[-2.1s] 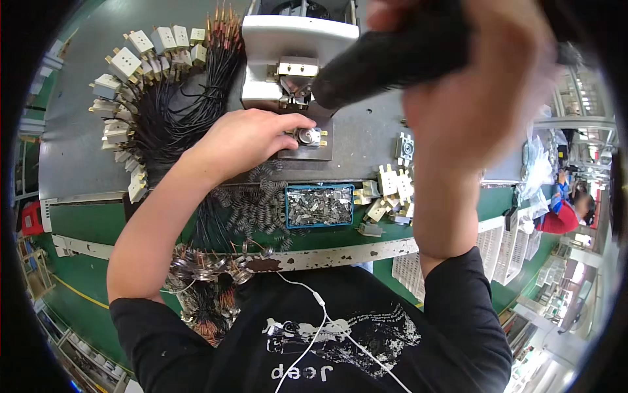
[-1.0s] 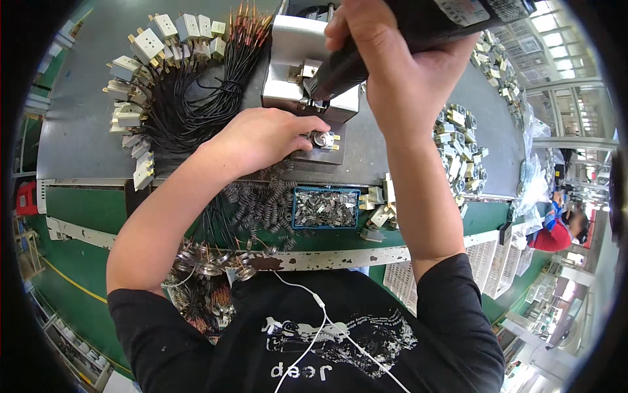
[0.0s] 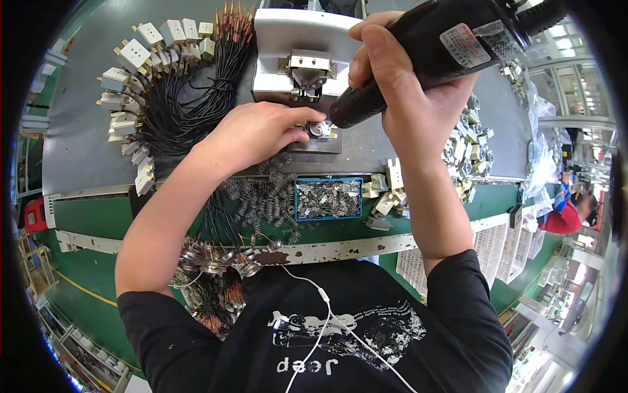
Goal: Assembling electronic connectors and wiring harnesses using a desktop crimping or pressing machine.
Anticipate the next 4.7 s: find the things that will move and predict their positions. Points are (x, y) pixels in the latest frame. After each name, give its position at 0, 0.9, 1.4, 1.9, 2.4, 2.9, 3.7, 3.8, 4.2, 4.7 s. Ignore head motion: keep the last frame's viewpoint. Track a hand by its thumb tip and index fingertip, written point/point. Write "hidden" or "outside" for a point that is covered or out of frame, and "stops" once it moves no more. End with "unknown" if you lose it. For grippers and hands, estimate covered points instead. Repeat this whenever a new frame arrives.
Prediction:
black electric screwdriver: (437, 51) (424, 64) (400, 62) (444, 36) (406, 0) outside (388, 44) (385, 43) (341, 41) (324, 51)
small metal clip: hidden hidden hidden hidden (337, 187) (325, 169) (305, 136) (308, 135) hidden hidden
left hand: (304, 138)/(315, 118) (304, 138)/(309, 119) (299, 138)/(308, 120) (315, 205)/(316, 202) (325, 206)/(326, 199) (323, 202)/(325, 198) (296, 141)/(295, 134) (297, 143)/(296, 135) (300, 135)/(290, 121) (307, 133)/(293, 123)
right hand: (370, 66)/(378, 56) (349, 57)/(351, 54) (327, 35)/(336, 16) outside outside outside (308, 37)/outside (300, 36)/outside (261, 58)/outside (264, 75)/outside

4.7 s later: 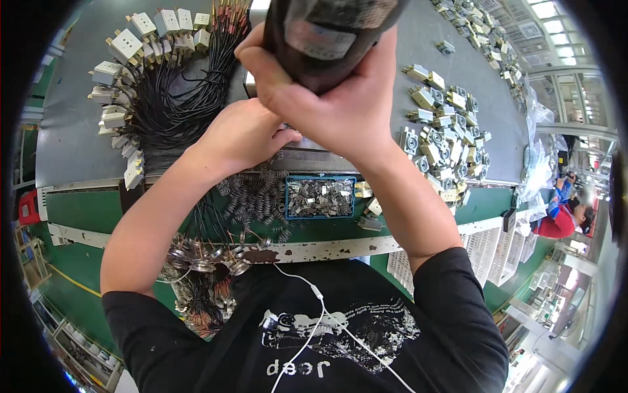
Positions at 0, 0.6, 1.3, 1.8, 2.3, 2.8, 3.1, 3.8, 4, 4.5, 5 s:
black electric screwdriver: (319, 44) (450, 48) (426, 14) stops
white and grey thermostat body: (310, 132) (308, 136) (110, 122) stops
white and grey thermostat body: hidden (410, 141) (402, 130) (302, 125) (312, 124) stops
small coil spring: (231, 149) (231, 149) (231, 149) (235, 138) (262, 146) (259, 132) (267, 134) (268, 140) (267, 133) (253, 131) (257, 129)
small coil spring: hidden hidden hidden hidden hidden hidden hidden hidden (281, 138) (264, 131) hidden
left hand: (300, 130)/(287, 118) (289, 149)/(307, 132) (184, 131)/(185, 117) (235, 146)/(232, 136) (256, 157)/(259, 140) (251, 145)/(255, 125) (252, 141)/(252, 129) (248, 144)/(251, 137) (250, 143)/(252, 132) (252, 141)/(250, 117) (251, 138)/(248, 123)
right hand: (256, 69)/outside (432, 17)/(461, 5) (400, 145)/(397, 109) (317, 141)/(308, 121) (282, 161)/(267, 144) (275, 129)/(276, 132) (275, 117)/(277, 148) (278, 117)/(277, 153) (281, 113)/(282, 148) (266, 133)/(263, 124) (282, 117)/(271, 133)

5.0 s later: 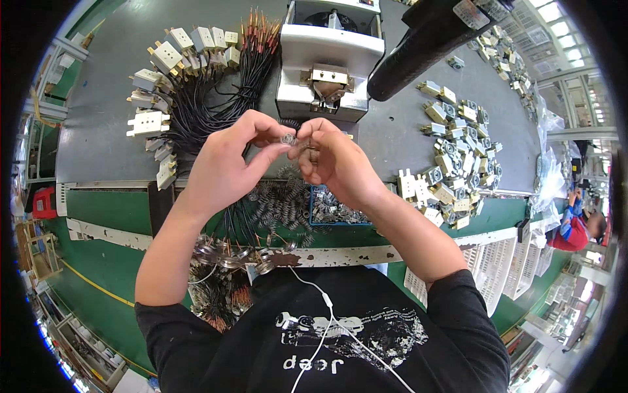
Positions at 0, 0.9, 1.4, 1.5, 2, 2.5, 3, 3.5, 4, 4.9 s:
black lead with round metal disc: hidden hidden hidden hidden hidden (255, 257) (330, 198) (351, 175) (368, 185) (367, 162)
small coil spring: (289, 140) (297, 147) (282, 136) (283, 141) (233, 129) hidden hidden hidden hidden hidden
small coil spring: hidden hidden (288, 137) (288, 141) (276, 131) (274, 135) (274, 135) hidden hidden hidden
left hand: (282, 147)/(279, 134) (283, 151)/(295, 131) (273, 145)/(276, 109) (271, 146)/(278, 108) (234, 132)/(238, 116) (210, 158)/(218, 150) (241, 163)/(241, 154) (268, 133)/(268, 120) (329, 141)/(328, 134) (312, 167)/(314, 160)
right hand: (310, 130)/(300, 144) (302, 132)/(299, 148) (288, 146)/(282, 133) (287, 150)/(283, 136) (283, 140)/(280, 119) (231, 212)/(241, 217) (315, 178)/(305, 172) (351, 174)/(344, 159) (353, 197)/(348, 166) (358, 176)/(354, 153)

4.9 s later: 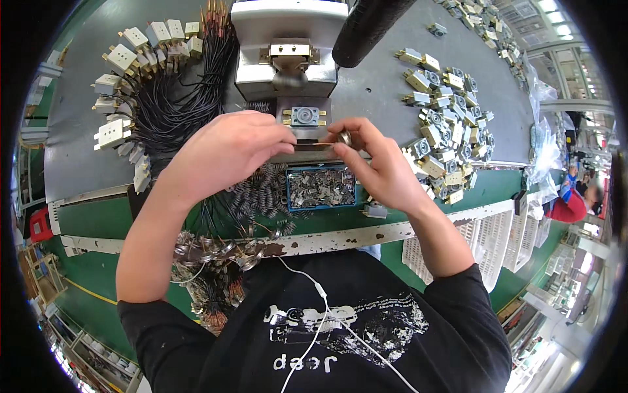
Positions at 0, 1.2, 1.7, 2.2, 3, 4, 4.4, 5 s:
black electric screwdriver: (378, 14) (378, 14) (378, 14) (378, 14) outside outside (425, 28) (413, 38)
black lead with round metal disc: (343, 140) (306, 155) (308, 155) (307, 119) stops
left hand: (283, 152)/(285, 143) (297, 169)/(277, 154) (296, 179)/(290, 154) (296, 127)/(303, 112) (294, 129)/(307, 109) (296, 130)/(304, 110) stops
right hand: (335, 156)/(329, 132) (314, 167)/(299, 142) (331, 146)/(321, 125) outside/(541, 5) outside outside (357, 56)/(364, 43) (323, 36)/(321, 27)

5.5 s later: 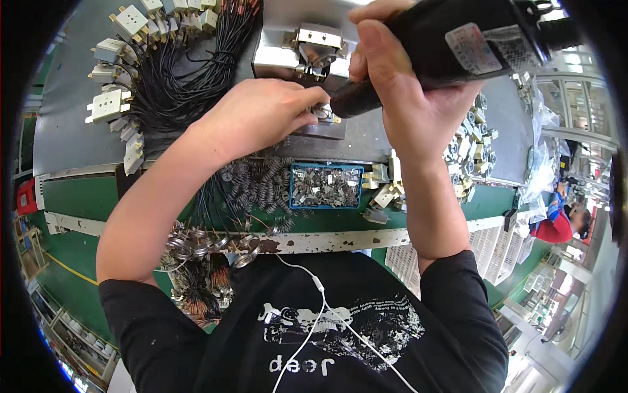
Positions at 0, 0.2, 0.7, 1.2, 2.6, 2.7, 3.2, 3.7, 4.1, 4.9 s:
black electric screwdriver: (446, 47) (433, 42) (481, 75) (483, 19) outside outside (442, 29) (392, 13) (375, 3) (382, 18)
small metal clip: hidden hidden hidden (336, 176) (308, 98) (308, 100) (308, 113) (310, 116) hidden hidden
left hand: (310, 119)/(315, 101) (308, 118)/(312, 101) (308, 189)/(308, 188) (308, 192)/(316, 188) (300, 102)/(298, 95) (302, 112)/(299, 106) (299, 123)/(296, 114) (301, 124)/(297, 116) (298, 124)/(292, 107) (304, 114)/(298, 98)
right hand: (347, 39)/(359, 26) (367, 41)/(392, 19) (532, 14)/(492, 4) outside unknown

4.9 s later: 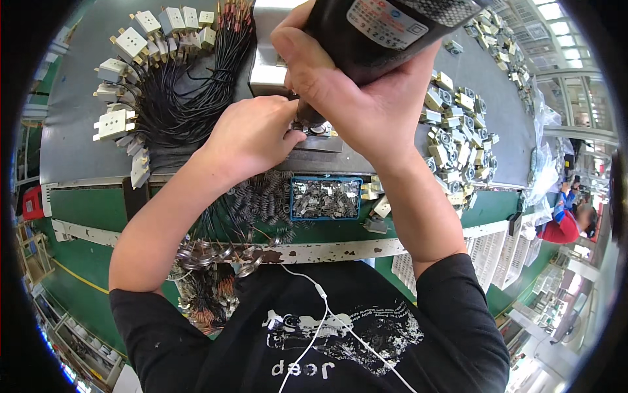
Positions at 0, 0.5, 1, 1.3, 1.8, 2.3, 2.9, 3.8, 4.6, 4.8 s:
black electric screwdriver: (368, 34) (367, 42) (476, 50) (429, 22) stops
white and grey thermostat body: (319, 129) (319, 129) (321, 147) (180, 73) (129, 81) (121, 101) (114, 123) stops
white and grey thermostat body: hidden hidden hidden (444, 102) (435, 100) (366, 137) (345, 132) (314, 124) stops
black lead with round metal disc: (318, 127) (316, 138) (315, 148) hidden hidden hidden hidden hidden hidden hidden
black lead with round metal disc: hidden hidden hidden hidden hidden hidden hidden (245, 260) (257, 239) (258, 238)
left hand: (302, 129)/(296, 113) (300, 128)/(292, 111) (301, 159)/(318, 138) (194, 99)/(200, 79) (149, 87)/(149, 65) (152, 101)/(143, 87) (242, 132)/(241, 126) (224, 107)/(219, 99) (194, 185)/(208, 175) (212, 226)/(222, 218)
right hand: (278, 36)/outside (251, 85)/(279, 3) (430, 16)/outside (513, 79)/(560, 66) (429, 96)/(432, 81) (358, 156)/(363, 133) (341, 150)/(343, 138) (323, 138)/(321, 119) (238, 184)/(244, 187) (237, 186)/(240, 184)

